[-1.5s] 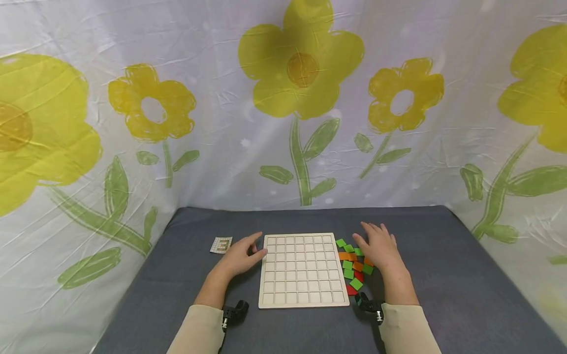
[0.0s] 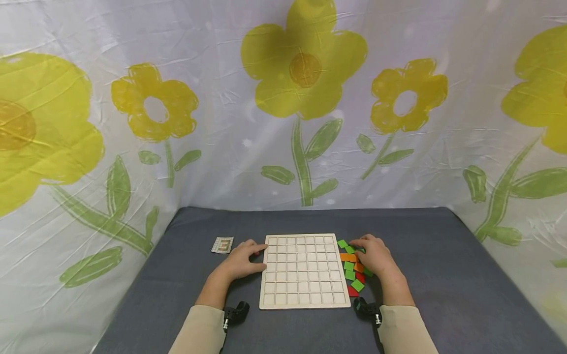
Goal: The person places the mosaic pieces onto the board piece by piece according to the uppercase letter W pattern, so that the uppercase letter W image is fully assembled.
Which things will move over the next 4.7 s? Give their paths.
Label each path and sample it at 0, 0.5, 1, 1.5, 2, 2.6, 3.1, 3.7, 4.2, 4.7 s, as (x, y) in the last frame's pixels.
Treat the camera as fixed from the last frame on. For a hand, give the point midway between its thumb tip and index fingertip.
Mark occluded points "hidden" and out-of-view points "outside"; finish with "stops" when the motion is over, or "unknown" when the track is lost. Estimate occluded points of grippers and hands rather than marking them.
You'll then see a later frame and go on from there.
green square tile: (350, 250) (350, 250) (350, 250) (349, 248) (350, 247) (348, 241) (332, 243) (322, 256) stops
right hand: (345, 246) (345, 247) (344, 246) (344, 246) (344, 247) (341, 241) (325, 242) (316, 255) stops

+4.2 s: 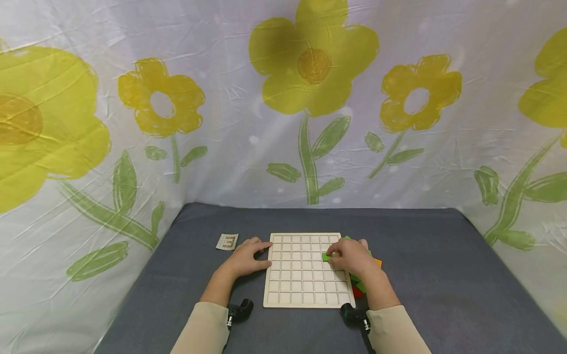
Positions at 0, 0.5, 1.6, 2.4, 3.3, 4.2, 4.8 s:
orange square tile: (358, 258) (358, 258) (358, 258) (359, 259) (359, 251) (342, 248) (331, 261)
right hand: (320, 255) (320, 255) (344, 242) (354, 257) (354, 251) (337, 248) (326, 259)

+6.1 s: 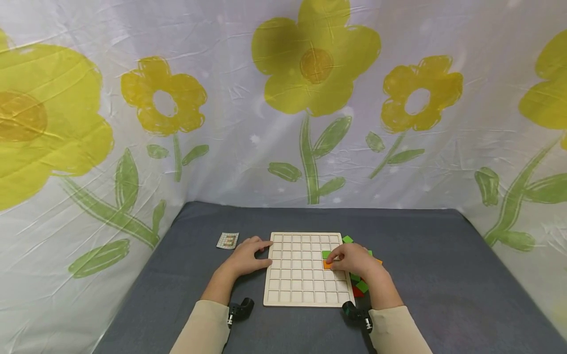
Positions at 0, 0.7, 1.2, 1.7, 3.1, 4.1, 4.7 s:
green square tile: (347, 239) (347, 239) (347, 239) (348, 240) (354, 247) (355, 244) (337, 261)
right hand: (321, 264) (323, 261) (335, 248) (341, 241) (350, 247) (349, 245) (333, 260)

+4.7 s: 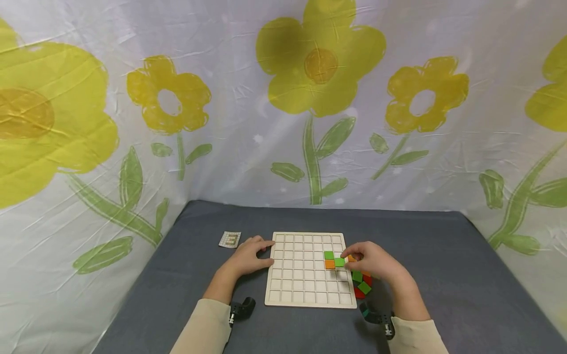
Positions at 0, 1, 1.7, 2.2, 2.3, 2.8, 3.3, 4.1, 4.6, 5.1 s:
green square tile: (339, 262) (331, 280) (330, 275) stops
right hand: (335, 261) (327, 278) (326, 276) (334, 267) (340, 267) (360, 281) stops

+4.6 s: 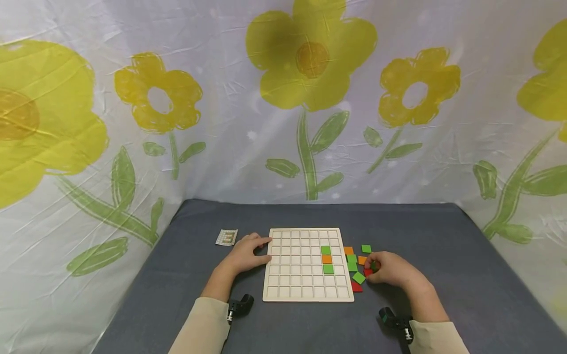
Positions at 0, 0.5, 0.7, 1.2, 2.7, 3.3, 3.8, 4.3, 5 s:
red quarter-circle tile: (368, 272) (366, 271) (368, 268) (359, 264) (328, 282) stops
right hand: (359, 273) (357, 272) (359, 270) (350, 266) (323, 280) (329, 270) (351, 258) (367, 264) (368, 269)

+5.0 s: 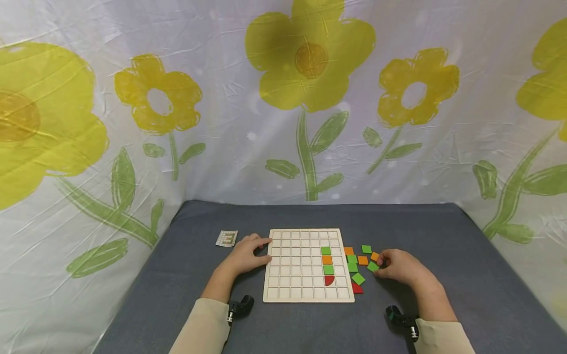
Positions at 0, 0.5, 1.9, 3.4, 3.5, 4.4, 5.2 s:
green square tile: (373, 266) (374, 261) (319, 280) stops
right hand: (369, 270) (369, 262) (317, 279) (319, 270) (322, 268) (366, 256) (373, 256)

